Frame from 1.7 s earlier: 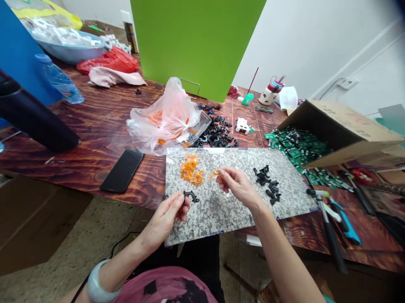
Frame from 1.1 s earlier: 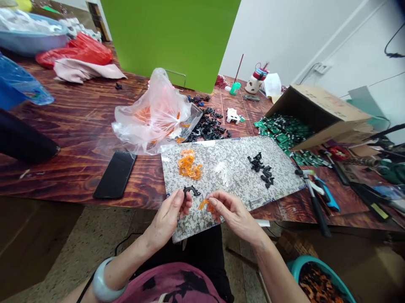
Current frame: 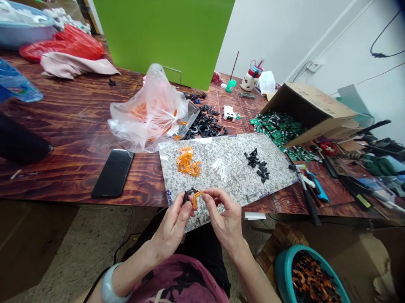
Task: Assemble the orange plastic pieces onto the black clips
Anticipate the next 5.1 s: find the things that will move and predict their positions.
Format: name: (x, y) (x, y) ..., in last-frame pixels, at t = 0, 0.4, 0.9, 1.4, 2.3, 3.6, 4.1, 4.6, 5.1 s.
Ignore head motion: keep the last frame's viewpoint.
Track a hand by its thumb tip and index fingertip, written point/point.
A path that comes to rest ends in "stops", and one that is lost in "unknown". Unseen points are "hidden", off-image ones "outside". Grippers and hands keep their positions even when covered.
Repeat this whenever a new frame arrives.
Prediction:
black plastic clip: (189, 194) (188, 196) (188, 195) (188, 200) (185, 207) (219, 209) (321, 282) hidden hidden
orange plastic piece: (196, 198) (190, 198) (188, 198) (189, 203) (185, 211) (222, 211) (321, 283) hidden hidden
left hand: (189, 202)/(194, 207) (191, 205)/(195, 207) (187, 205)/(193, 209) (186, 208)/(190, 217) (181, 215)/(184, 227) (187, 209)/(192, 196) unknown
right hand: (205, 197)/(203, 196) (200, 198)/(197, 194) (198, 201)/(195, 196) (196, 204)/(193, 196) (190, 211)/(187, 208) (227, 216)/(227, 211) (324, 269)/(328, 269) (321, 225)/(323, 222) (262, 177)/(264, 179)

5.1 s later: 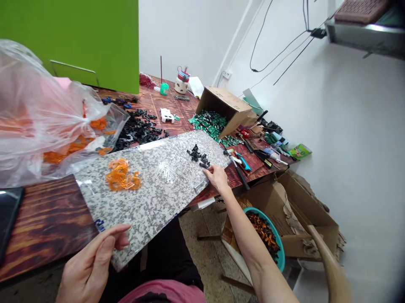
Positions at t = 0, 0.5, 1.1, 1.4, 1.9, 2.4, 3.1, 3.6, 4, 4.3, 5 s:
black plastic clip: (205, 167) (156, 229) (145, 226) (136, 224) (129, 217) (130, 217) (131, 220) (130, 222) (134, 230) (136, 238) (141, 230)
small white pin: hidden hidden hidden hidden (162, 174) (125, 225) (128, 233) (128, 231) hidden hidden hidden
left hand: (114, 238)/(126, 228) (144, 231)/(156, 222) (140, 229)/(149, 226) (130, 229)/(141, 222) (121, 222)/(137, 218) (122, 226)/(130, 244) (127, 228)/(135, 239) (124, 229)/(136, 234) (128, 239)/(137, 249) (134, 243)/(135, 267) (134, 231)/(143, 238)
right hand: (204, 170)/(206, 172) (166, 225)/(170, 232) (166, 175)/(167, 181) (171, 160)/(171, 162) (163, 175)/(164, 176) (138, 230)/(129, 232) (139, 232)/(129, 238) (136, 230)/(141, 231) (141, 232)/(149, 232) (143, 239)/(148, 232) (146, 237)/(150, 224)

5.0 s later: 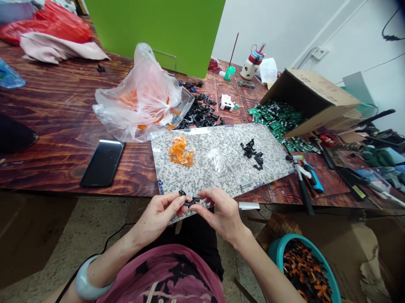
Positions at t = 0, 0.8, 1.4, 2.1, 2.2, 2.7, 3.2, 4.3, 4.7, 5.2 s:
black plastic clip: (190, 200) (191, 190) (194, 198) (190, 201) (190, 204) (185, 196) (181, 189) (178, 185) (179, 185) (182, 189)
orange plastic piece: hidden hidden hidden hidden hidden hidden (187, 152) (198, 188) (202, 186) (187, 194)
left hand: (186, 199)/(190, 208) (185, 195)/(190, 202) (191, 199)/(193, 202) (188, 208)/(191, 223) (189, 211)/(190, 226) (184, 202)/(184, 223) (178, 186)/(181, 200) (174, 187)/(179, 195) (174, 187)/(180, 195) (175, 190)/(184, 200)
right hand: (193, 208)/(198, 199) (198, 199)/(198, 197) (203, 192)/(197, 191) (196, 202)/(196, 209) (196, 204)/(197, 214) (191, 201)/(193, 212) (189, 149)/(193, 152) (204, 182)/(203, 181) (207, 186)/(208, 186) (196, 196)/(194, 193)

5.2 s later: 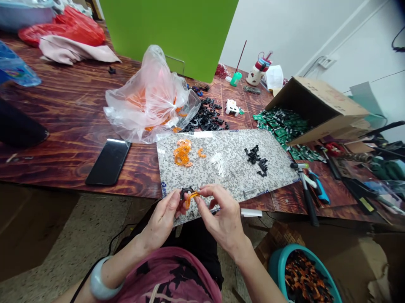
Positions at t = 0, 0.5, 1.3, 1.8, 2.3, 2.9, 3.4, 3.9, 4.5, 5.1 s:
black plastic clip: (186, 192) (188, 195) (189, 199) (189, 204) (190, 207) (191, 206) (191, 205) (194, 209) (193, 205) (183, 221)
orange plastic piece: (191, 198) (190, 197) (190, 201) (189, 207) (190, 211) (191, 209) (190, 208) (194, 212) (193, 208) (182, 221)
left hand: (179, 193)/(188, 204) (186, 203)/(191, 210) (185, 206)/(189, 215) (185, 211)/(189, 220) (186, 214)/(186, 227) (186, 213)/(186, 226) (187, 213)/(193, 213) (189, 216)/(190, 228) (188, 213)/(191, 222) unknown
right hand: (201, 200)/(199, 197) (199, 201)/(196, 198) (195, 205)/(193, 195) (194, 208)/(190, 206) (195, 211)/(191, 211) (196, 210)/(192, 212) (199, 209)/(194, 208) (201, 213)/(196, 213) (199, 214)/(195, 211) (304, 180)/(306, 181)

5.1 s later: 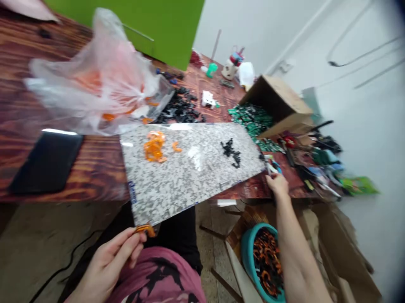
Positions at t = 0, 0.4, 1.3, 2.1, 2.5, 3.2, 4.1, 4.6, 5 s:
black plastic clip: (153, 225) (146, 237) (147, 235) (142, 241) (141, 241) (146, 241) (142, 242) (144, 241) (158, 245)
orange plastic piece: (152, 225) (145, 234) (147, 232) (141, 239) (140, 239) (146, 238) (142, 239) (143, 239) (157, 243)
small mallet with black handle: (270, 174) (266, 174) (199, 261) (181, 256) (179, 257) (214, 224) (183, 256) (181, 261) (246, 192)
right hand: (267, 169)/(269, 170) (263, 175)/(261, 176) (205, 262)/(196, 251) (189, 258)/(182, 254) (191, 256)/(183, 253) (218, 225)/(213, 221) (190, 254)/(183, 251) (192, 258)/(185, 255) (246, 192)/(242, 193)

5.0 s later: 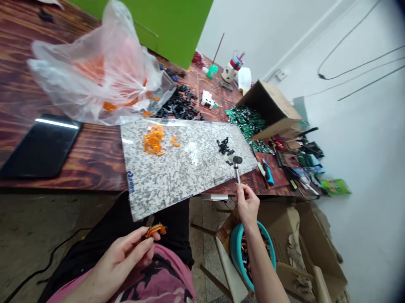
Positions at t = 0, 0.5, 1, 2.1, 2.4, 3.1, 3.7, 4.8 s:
black plastic clip: (156, 231) (171, 206) (174, 207) (148, 229) (148, 226) (147, 225) (148, 225) (156, 223)
orange plastic piece: (156, 230) (171, 209) (174, 210) (148, 226) (147, 223) (147, 224) (147, 222) (157, 227)
small mallet with black handle: (240, 187) (255, 173) (255, 174) (256, 172) (254, 173) (181, 238) (190, 233) (253, 167)
left hand: (155, 239)/(159, 242) (164, 216)/(173, 217) (167, 215)/(177, 212) (142, 235)/(147, 238) (143, 231)/(149, 235) (143, 228)/(150, 235) (143, 227)/(149, 234) (150, 235)/(157, 229)
right hand: (240, 188)/(236, 189) (253, 173)/(254, 172) (187, 210)/(185, 192) (254, 165)/(256, 164) (248, 167)/(248, 171) (183, 239)/(176, 237) (188, 230)/(181, 225) (251, 169)/(252, 167)

